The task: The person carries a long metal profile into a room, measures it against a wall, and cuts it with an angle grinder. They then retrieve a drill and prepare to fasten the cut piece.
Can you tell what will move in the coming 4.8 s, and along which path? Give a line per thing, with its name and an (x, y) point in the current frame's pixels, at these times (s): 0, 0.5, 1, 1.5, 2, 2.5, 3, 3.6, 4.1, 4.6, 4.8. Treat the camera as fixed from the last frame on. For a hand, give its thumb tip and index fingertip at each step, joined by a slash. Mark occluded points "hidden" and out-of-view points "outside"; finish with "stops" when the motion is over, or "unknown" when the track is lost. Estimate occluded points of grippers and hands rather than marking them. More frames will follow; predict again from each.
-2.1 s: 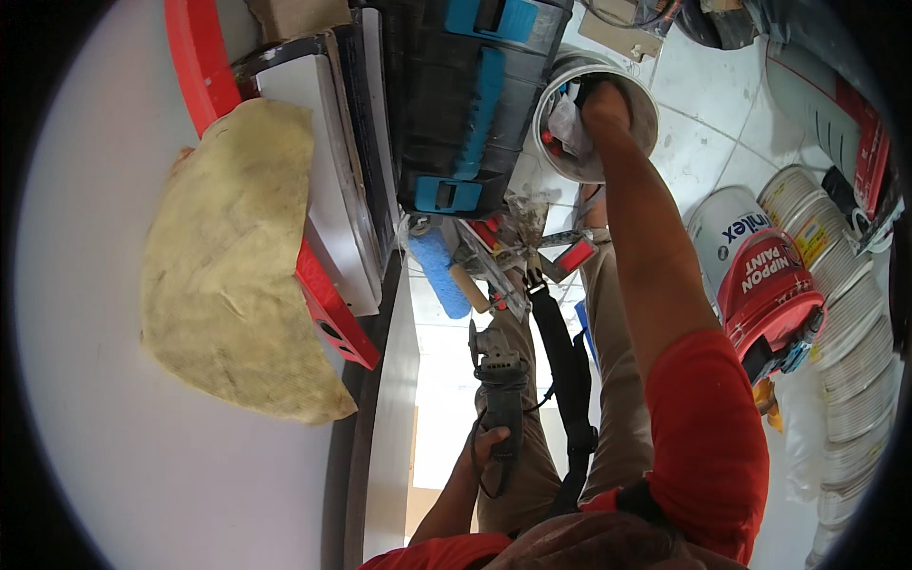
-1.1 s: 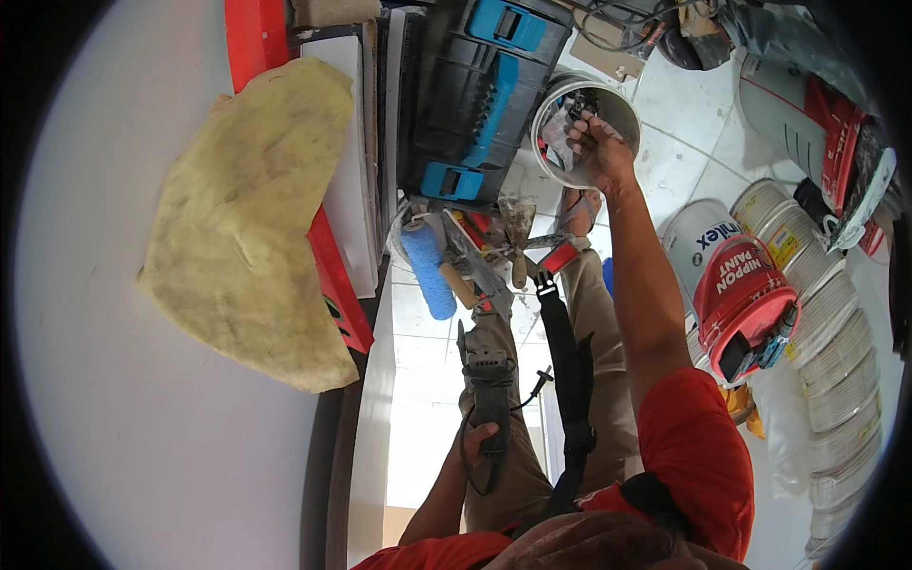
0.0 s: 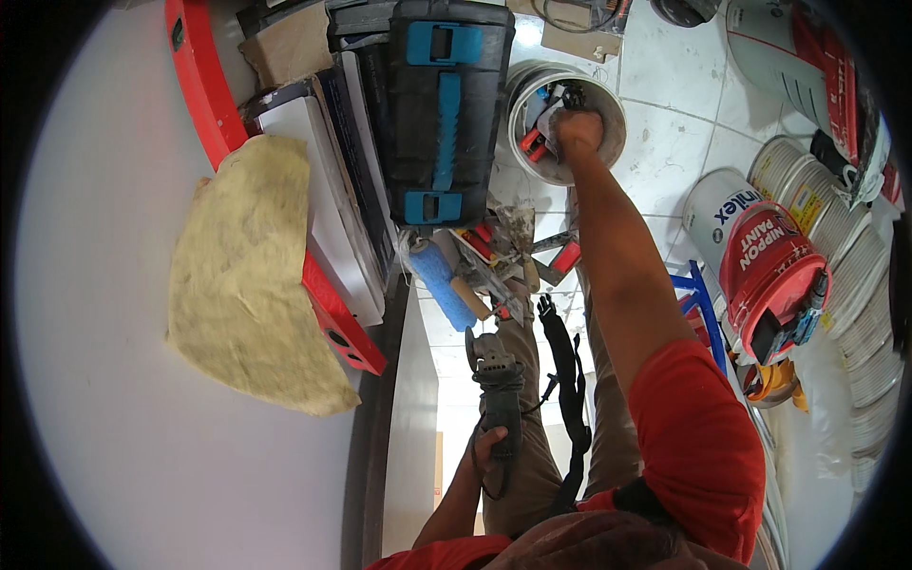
red-handled pliers: (534, 144) (534, 144) (534, 144) (534, 144) (534, 144) (539, 137) (547, 142) (554, 142) (590, 156) stops
small clear plastic bag: (551, 123) (558, 115) (560, 104) (558, 103) (558, 103) (558, 103) (548, 101) (539, 112) (550, 119) (555, 117) (540, 114)
left hand: (503, 431)/(513, 415) (501, 436)/(513, 419) (506, 434)/(518, 418) (508, 430)/(520, 414) (510, 429)/(522, 415) (507, 429)/(516, 414) (486, 430)/(498, 417) stops
right hand: (557, 111)/(568, 121) (564, 80)/(578, 105) (579, 83)/(575, 85) (593, 110)/(584, 104) (591, 123)/(577, 107) (544, 129)/(524, 137) (545, 112)/(563, 97) (527, 104)/(555, 96) (559, 103)/(577, 104) (582, 107)/(573, 85) (560, 110)/(553, 99)

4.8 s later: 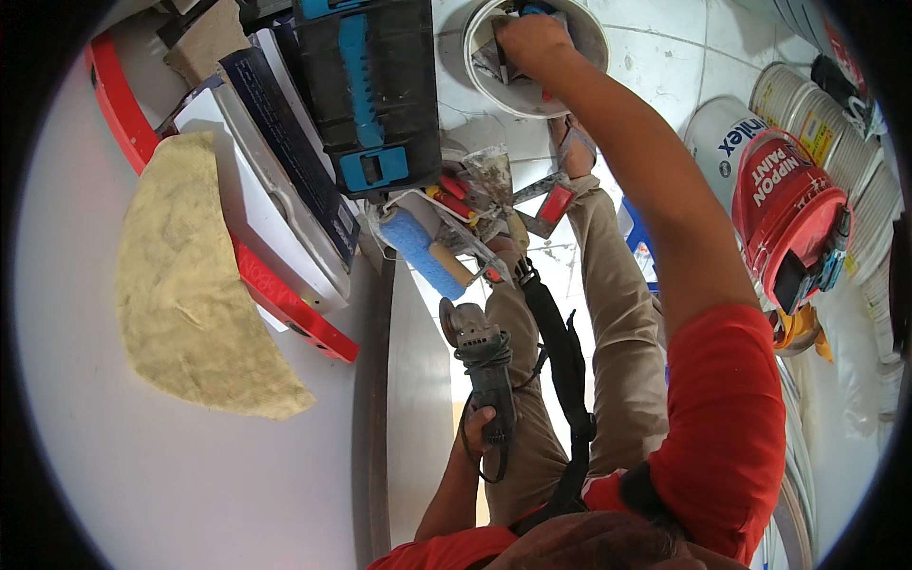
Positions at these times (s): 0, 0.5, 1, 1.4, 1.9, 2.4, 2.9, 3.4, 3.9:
small clear plastic bag: (497, 54) (492, 55) (551, 36) (551, 36) (576, 12) stops
right hand: (520, 46)/(511, 37) (506, 56)/(509, 55) (499, 51)/(493, 35) (502, 61)/(499, 37) (544, 30)/(525, 23) (515, 49)/(509, 50) (512, 42)/(511, 42) (543, 25)/(534, 23) (527, 48)/(521, 47)

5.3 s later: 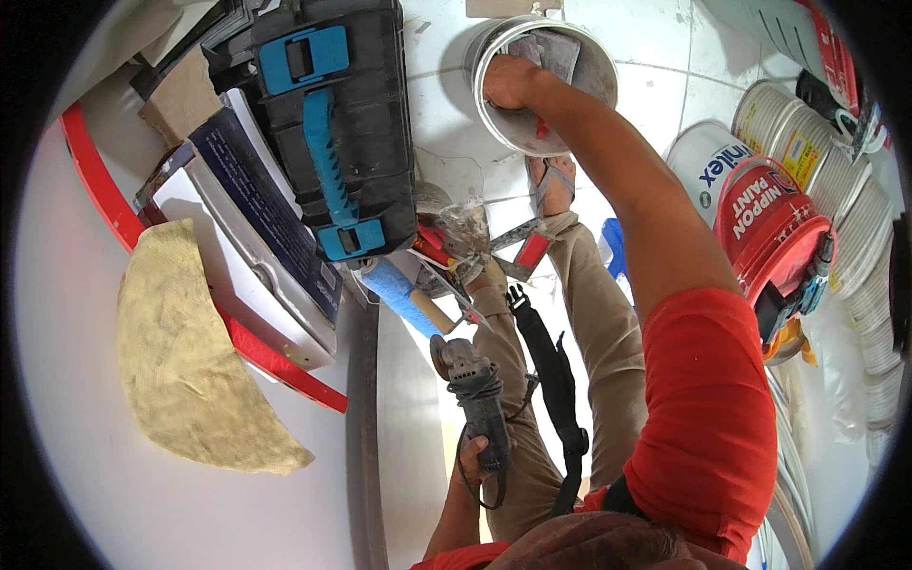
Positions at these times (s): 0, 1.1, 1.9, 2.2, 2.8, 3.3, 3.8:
grey angle grinder: (477, 399) (485, 430) (506, 107) (468, 84) (509, 81) stops
blue cordless drill: (802, 292) (802, 292) (802, 292) (802, 292) (802, 292) (763, 234) (713, 465)
handful of small screws: hidden (620, 124) (561, 140) (529, 129) (650, 385) hidden hidden
left hand: (482, 440)/(499, 415) (503, 473)/(495, 434) (513, 101)/(512, 118) (442, 91)/(447, 97) (646, 336)/(649, 357) (533, 485)/(516, 472) (540, 466)/(523, 457)
right hand: (495, 92)/(490, 92) (643, 104)/(619, 112) (565, 110)/(557, 128) (539, 131)/(533, 131) (679, 405)/(696, 363) (756, 228)/(749, 225) (714, 467)/(719, 449)

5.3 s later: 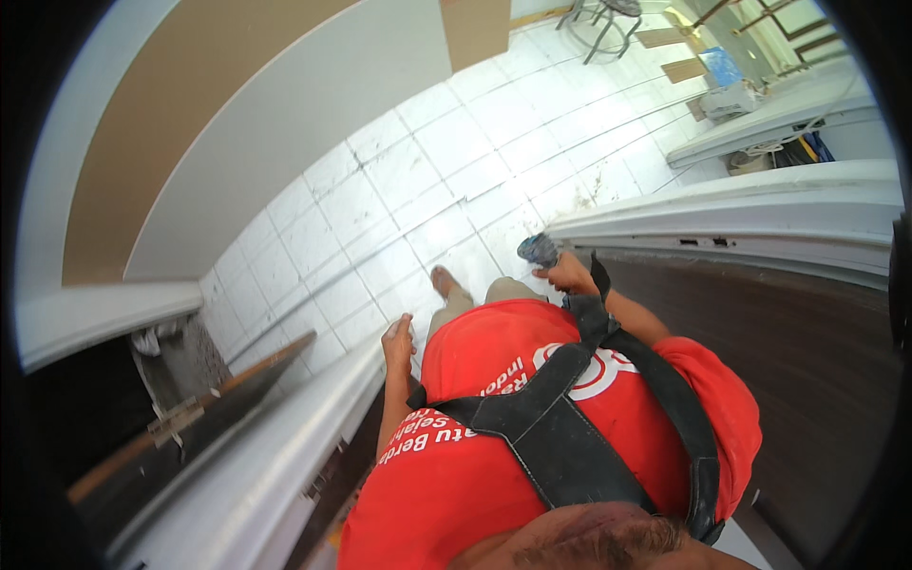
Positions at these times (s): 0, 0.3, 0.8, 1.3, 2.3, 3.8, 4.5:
blue cordless drill: (542, 254) (503, 193) (486, 137) (421, 135) (309, 160) (254, 227) (254, 202)
long metal profile: (584, 142) (584, 142) (584, 142) (584, 142) (577, 152) (418, 150) (374, 170)
left hand: (407, 317)/(414, 323) (443, 179)/(472, 217) (484, 94)/(506, 132) (440, 100)/(438, 133) (307, 142)/(319, 170) (242, 202)/(262, 215) (248, 174)/(262, 195)
right hand: (532, 272)/(548, 278) (503, 215)/(507, 193) (478, 161)/(508, 132) (492, 214)/(488, 219) (463, 187)/(471, 190) (343, 179)/(352, 186) (334, 185)/(349, 194)

